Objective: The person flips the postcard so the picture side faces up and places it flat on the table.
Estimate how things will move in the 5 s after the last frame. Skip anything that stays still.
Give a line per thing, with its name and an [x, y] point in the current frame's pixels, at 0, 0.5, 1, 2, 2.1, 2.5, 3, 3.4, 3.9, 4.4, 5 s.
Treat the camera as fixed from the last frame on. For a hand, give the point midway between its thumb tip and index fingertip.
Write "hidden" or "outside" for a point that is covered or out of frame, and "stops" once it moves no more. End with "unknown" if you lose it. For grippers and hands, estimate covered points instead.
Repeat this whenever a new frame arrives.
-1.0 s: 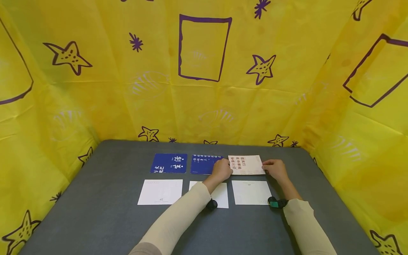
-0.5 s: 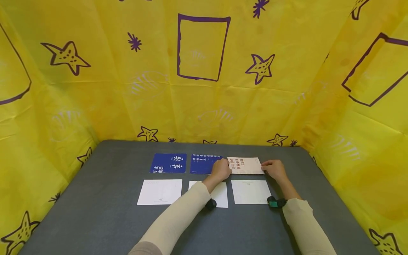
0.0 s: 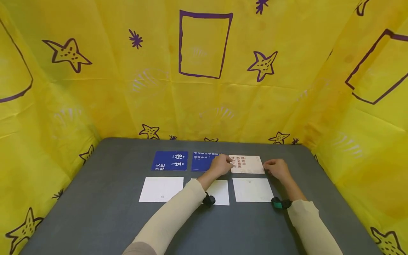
left hand: [231, 164] [221, 163] [198, 171] [157, 179] [154, 180] [147, 182] [144, 186] stops
right hand: [263, 167] [253, 168] [240, 174] [208, 181] [205, 181] [195, 184] [184, 187] [180, 190] stops

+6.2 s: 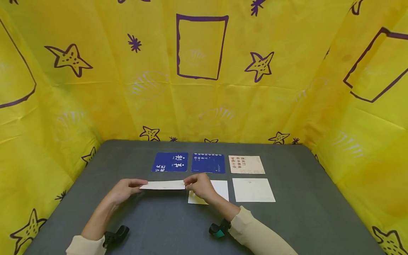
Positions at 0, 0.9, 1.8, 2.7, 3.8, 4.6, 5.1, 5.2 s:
left hand: [141, 188] [141, 183] [140, 184] [141, 185] [140, 185] [167, 184] [183, 189] [184, 190]
right hand: [182, 188] [181, 186] [181, 186] [181, 189] [184, 186] [208, 183] [219, 187] [220, 188]

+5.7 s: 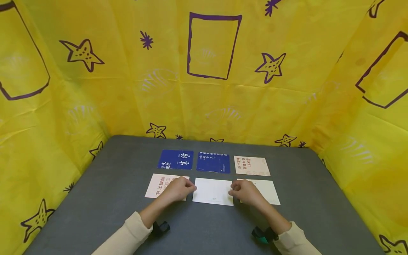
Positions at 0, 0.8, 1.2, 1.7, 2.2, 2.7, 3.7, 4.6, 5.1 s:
white postcard with dark green text: [213, 191] [213, 191] [214, 192] [214, 192] [214, 188] [214, 187] [214, 183] stops
left hand: [193, 192] [195, 194] [195, 195] [191, 195] [190, 194] [191, 193] [192, 185] [191, 182] [191, 180]
right hand: [228, 193] [227, 194] [227, 194] [232, 193] [233, 192] [233, 189] [233, 186] stops

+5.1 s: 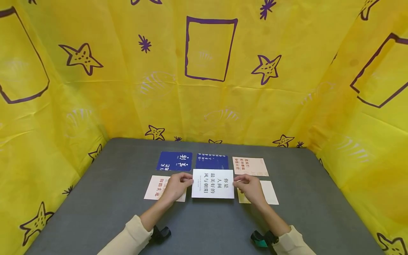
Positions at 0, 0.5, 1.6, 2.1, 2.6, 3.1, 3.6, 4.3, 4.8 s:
white postcard with dark green text: [213, 183] [213, 185] [212, 190] stops
left hand: [190, 181] [190, 184] [190, 191] [190, 192] [192, 192] [216, 188] [234, 191] [242, 191] [242, 189]
right hand: [232, 183] [232, 185] [231, 192] [230, 194] [231, 193] [241, 189] [257, 186] [268, 191] [269, 189]

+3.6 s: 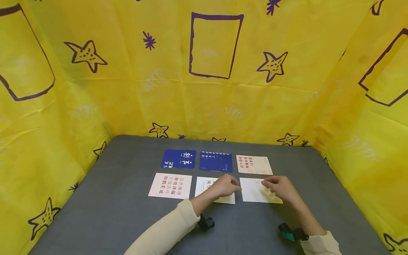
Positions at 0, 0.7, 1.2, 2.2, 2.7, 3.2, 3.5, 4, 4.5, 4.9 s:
red postcard with white back: [261, 191] [261, 191] [261, 190] [260, 190] [262, 188] [261, 189] [262, 189] [263, 186] [264, 185] [264, 182]
left hand: [238, 190] [246, 190] [246, 188] [244, 188] [243, 186] [242, 187] [242, 188] [240, 186] [242, 186] [242, 182]
right hand: [262, 185] [272, 190] [273, 188] [274, 190] [274, 191] [275, 191] [278, 191] stops

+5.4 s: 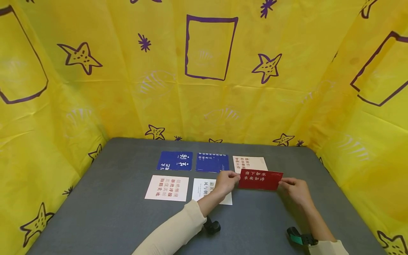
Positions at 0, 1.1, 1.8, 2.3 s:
red postcard with white back: [260, 180] [258, 183] [258, 188] [258, 191]
left hand: [239, 179] [237, 180] [237, 188] [236, 190]
right hand: [280, 184] [277, 184] [277, 190] [276, 192]

